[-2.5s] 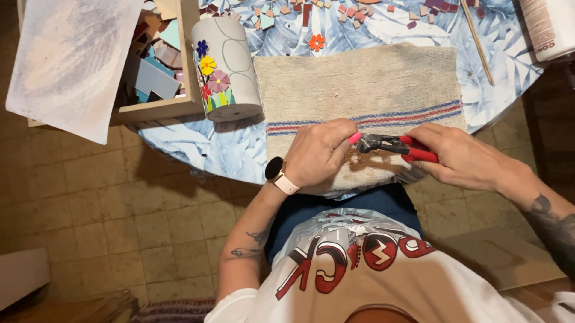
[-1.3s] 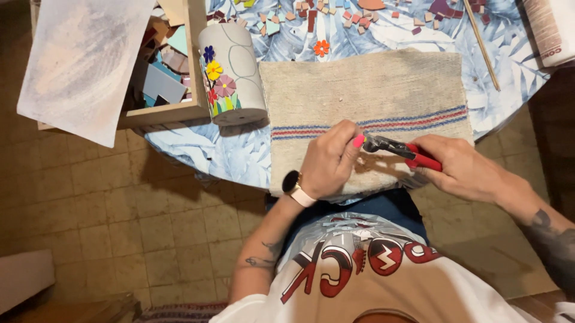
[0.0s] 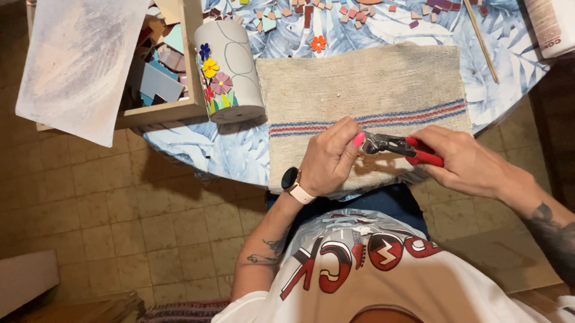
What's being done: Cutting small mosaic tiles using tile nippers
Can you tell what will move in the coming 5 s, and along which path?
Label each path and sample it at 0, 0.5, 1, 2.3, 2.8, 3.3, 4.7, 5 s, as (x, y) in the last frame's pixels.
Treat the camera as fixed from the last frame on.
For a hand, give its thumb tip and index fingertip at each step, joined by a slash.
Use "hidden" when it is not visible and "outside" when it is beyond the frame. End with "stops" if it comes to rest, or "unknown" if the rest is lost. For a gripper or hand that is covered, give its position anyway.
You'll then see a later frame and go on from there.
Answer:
red-handled tile nippers: (401, 147) (403, 148) (404, 148) (398, 144) (395, 134) (393, 130) (391, 134) (396, 137)
small yellow-green tile piece: hidden hidden (363, 146) hidden hidden hidden (349, 140) (352, 143)
left hand: (359, 137)/(357, 145) (359, 139)/(356, 145) (359, 141)/(352, 142) (357, 140)/(352, 140) (350, 137)/(345, 135) (347, 129)/(347, 118) (344, 135)/(344, 138) (348, 138)/(344, 140)
right hand: (423, 164)/(410, 144) (422, 161)/(421, 154) (433, 163)/(414, 147) (415, 161)/(405, 140) (409, 151)/(400, 139) (411, 147)/(396, 129) (413, 146)/(410, 139) (414, 148)/(405, 135)

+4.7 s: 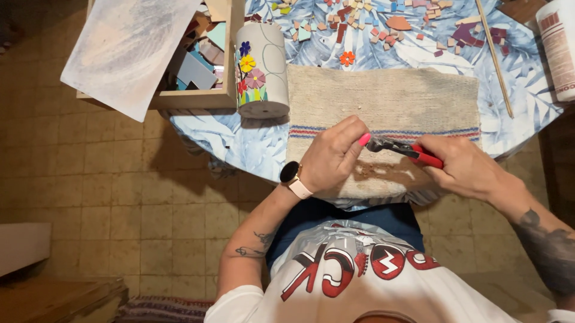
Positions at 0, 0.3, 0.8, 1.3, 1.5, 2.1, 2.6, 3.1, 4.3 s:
small yellow-green tile piece: (368, 144) (370, 147) (370, 155) (368, 162) (370, 155) (368, 139) hidden hidden hidden
left hand: (365, 138)/(363, 142) (368, 142)/(363, 145) (366, 153)/(362, 149) (365, 156)/(363, 152) (371, 148)/(365, 146) (364, 135)/(362, 143) (367, 131)/(363, 143) (367, 132)/(361, 145) (372, 140)/(367, 146)
right hand: (424, 164)/(422, 157) (426, 165)/(418, 153) (443, 167)/(422, 140) (439, 173)/(421, 146) (436, 170)/(419, 145) (423, 167)/(420, 148) (422, 164)/(420, 148) (421, 166)/(418, 147) (435, 176)/(422, 145)

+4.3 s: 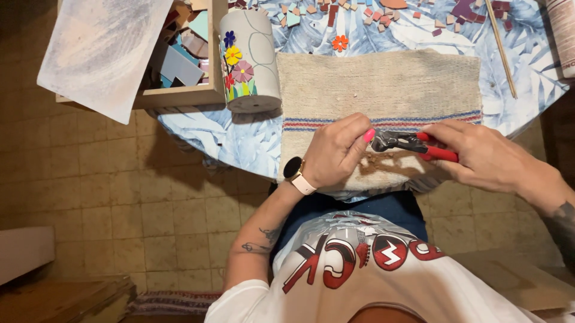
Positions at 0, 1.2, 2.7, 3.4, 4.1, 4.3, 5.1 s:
red-handled tile nippers: (412, 144) (414, 143) (419, 146) (417, 145) (420, 146) (421, 148) (450, 115)
left hand: (370, 134)/(365, 140) (369, 133)/(367, 141) (373, 135)/(369, 145) (374, 136)/(371, 144) (376, 137)/(372, 147) (379, 140)/(368, 149) (376, 136)/(374, 153)
right hand: (437, 165)/(422, 133) (434, 162)/(427, 142) (441, 161)/(437, 148) (437, 162)/(429, 138) (439, 164)/(442, 150) (443, 165)/(441, 151) (379, 144)/(391, 124)

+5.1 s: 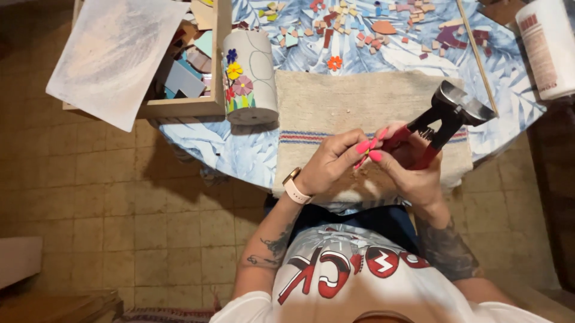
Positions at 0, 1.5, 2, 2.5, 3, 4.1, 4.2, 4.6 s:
red-handled tile nippers: (437, 127) (412, 137) (392, 154) (393, 153) (396, 155) stops
small yellow-green tile piece: (367, 152) hidden (352, 136) (355, 136) (358, 136) hidden hidden hidden
left hand: (368, 145)/(366, 161) (349, 131)/(341, 150) (347, 129)/(341, 143) (351, 129)/(348, 140) (352, 130)/(346, 145) (360, 133)/(353, 145) stops
right hand: (371, 154)/(382, 135) (402, 153)/(398, 145) (402, 169)/(396, 153) (404, 169)/(399, 150) (410, 173)/(404, 155) (411, 173)/(411, 157) stops

